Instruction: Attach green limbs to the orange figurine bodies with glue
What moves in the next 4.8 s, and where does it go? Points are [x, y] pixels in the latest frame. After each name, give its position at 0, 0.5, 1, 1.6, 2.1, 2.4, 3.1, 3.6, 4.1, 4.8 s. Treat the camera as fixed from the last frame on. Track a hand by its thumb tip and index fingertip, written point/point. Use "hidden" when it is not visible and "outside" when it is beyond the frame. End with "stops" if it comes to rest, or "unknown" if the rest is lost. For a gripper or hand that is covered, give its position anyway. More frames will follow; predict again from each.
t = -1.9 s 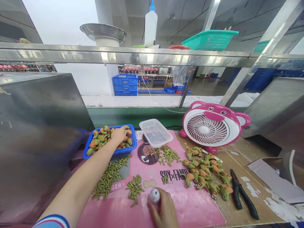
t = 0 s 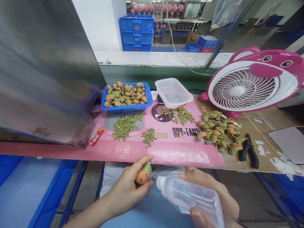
clear plastic glue bottle: [191, 198] [187, 193] [189, 193] [187, 190] [183, 189] [172, 169] [186, 142] stops
orange and green figurine body: [143, 174] [144, 173] [144, 173] [144, 173] [144, 173] [137, 164] [122, 155] [128, 167] [127, 172] [138, 184]
small green limb: hidden hidden hidden hidden hidden hidden hidden hidden [147, 144] [143, 178]
left hand: [150, 180]/[155, 158] [149, 180]/[155, 157] [150, 180]/[154, 158] [148, 181]/[153, 159] [146, 179]/[152, 157] [141, 168]/[144, 151] [129, 156]/[127, 143] [132, 169]/[132, 153] [134, 176]/[135, 157] [145, 195]/[156, 181]
right hand: [196, 210]/[183, 180] [193, 203]/[179, 178] [192, 201]/[182, 179] [190, 196]/[180, 179] [183, 191]/[177, 179] [173, 172]/[175, 167] [180, 143]/[187, 138] [152, 148]/[153, 148] [149, 144]/[149, 146] [143, 177]/[142, 177]

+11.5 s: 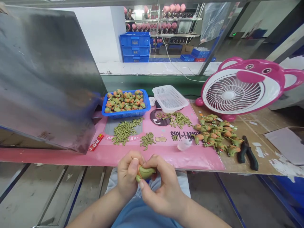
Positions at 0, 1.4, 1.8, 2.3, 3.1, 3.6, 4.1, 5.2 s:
clear plastic glue bottle: [184, 145] [188, 157] [209, 195] [192, 194] [189, 194] [189, 195] [190, 196] [174, 163]
orange and green figurine body: [145, 171] hidden [149, 172] [148, 171] [147, 172] [147, 173] [147, 173] [133, 154]
small green limb: [139, 179] hidden [153, 164] [152, 163] [152, 163] [151, 164] [151, 164] [134, 147]
right hand: [143, 179]/[145, 174] [183, 164]/[184, 155] [210, 209]/[198, 175] [196, 209]/[187, 181] [192, 206]/[183, 184] [193, 205]/[184, 183] [193, 207]/[184, 183] [172, 169]/[173, 162]

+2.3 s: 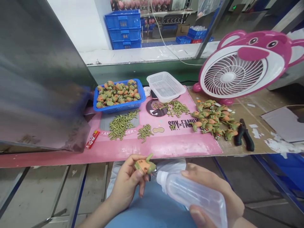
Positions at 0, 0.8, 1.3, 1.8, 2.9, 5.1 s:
clear plastic glue bottle: [192, 194] [189, 195] [189, 196] [189, 195] [171, 156] [162, 134]
orange and green figurine body: [145, 167] [145, 168] [144, 168] [144, 168] [129, 150] hidden
small green limb: [149, 158] [148, 158] [148, 158] [148, 159] [130, 143] hidden
left hand: [142, 169]/[146, 160] [141, 169]/[145, 160] [140, 170]/[144, 161] [142, 170]/[144, 161] [129, 149]/[126, 148] unknown
right hand: [197, 207]/[186, 177] [192, 204]/[182, 180] [193, 203]/[183, 180] [193, 204]/[182, 179] [170, 161]/[171, 154] [171, 119]/[171, 118]

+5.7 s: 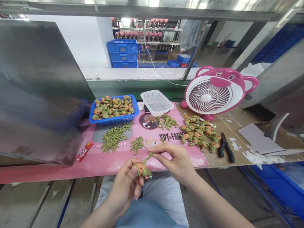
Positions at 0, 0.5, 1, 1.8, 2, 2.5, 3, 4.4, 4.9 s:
clear plastic glue bottle: [152, 146] [152, 146] [152, 146] [152, 146] [152, 146] [152, 146] [152, 146] hidden [174, 139]
orange and green figurine body: [143, 170] [143, 172] [143, 173] [144, 175] [141, 169] [142, 174] [173, 151] [183, 140] [183, 140]
small green limb: [151, 154] [144, 167] [143, 168] [142, 169] [141, 161] [143, 166] hidden hidden hidden
left hand: [138, 164]/[141, 168] [141, 162]/[142, 171] [142, 161]/[142, 174] [142, 162]/[143, 174] [137, 159]/[143, 164] [139, 170]/[143, 170] [125, 167]/[128, 148] unknown
right hand: [152, 153]/[149, 154] [145, 164]/[142, 166] [147, 164]/[143, 169] [146, 167]/[144, 168] [152, 169]/[152, 161] [139, 182]/[149, 184] [173, 156]/[172, 156] unknown

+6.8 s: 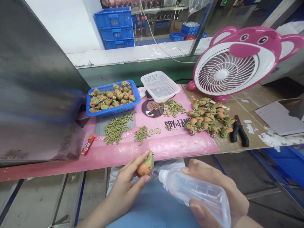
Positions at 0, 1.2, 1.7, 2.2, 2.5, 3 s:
clear plastic glue bottle: [196, 193] [190, 187] [173, 157] [177, 133] stops
orange and green figurine body: [146, 165] [147, 164] [129, 156] [119, 157] [122, 160] [133, 167]
left hand: [147, 175]/[148, 153] [148, 172]/[150, 152] [132, 160]/[130, 146] [122, 158]/[121, 148] [125, 163]/[123, 151] [135, 173]/[135, 157]
right hand: [194, 199]/[183, 174] [188, 190]/[181, 174] [171, 159]/[172, 155] [174, 136]/[182, 131] [158, 143]/[159, 140] [149, 138]/[147, 140]

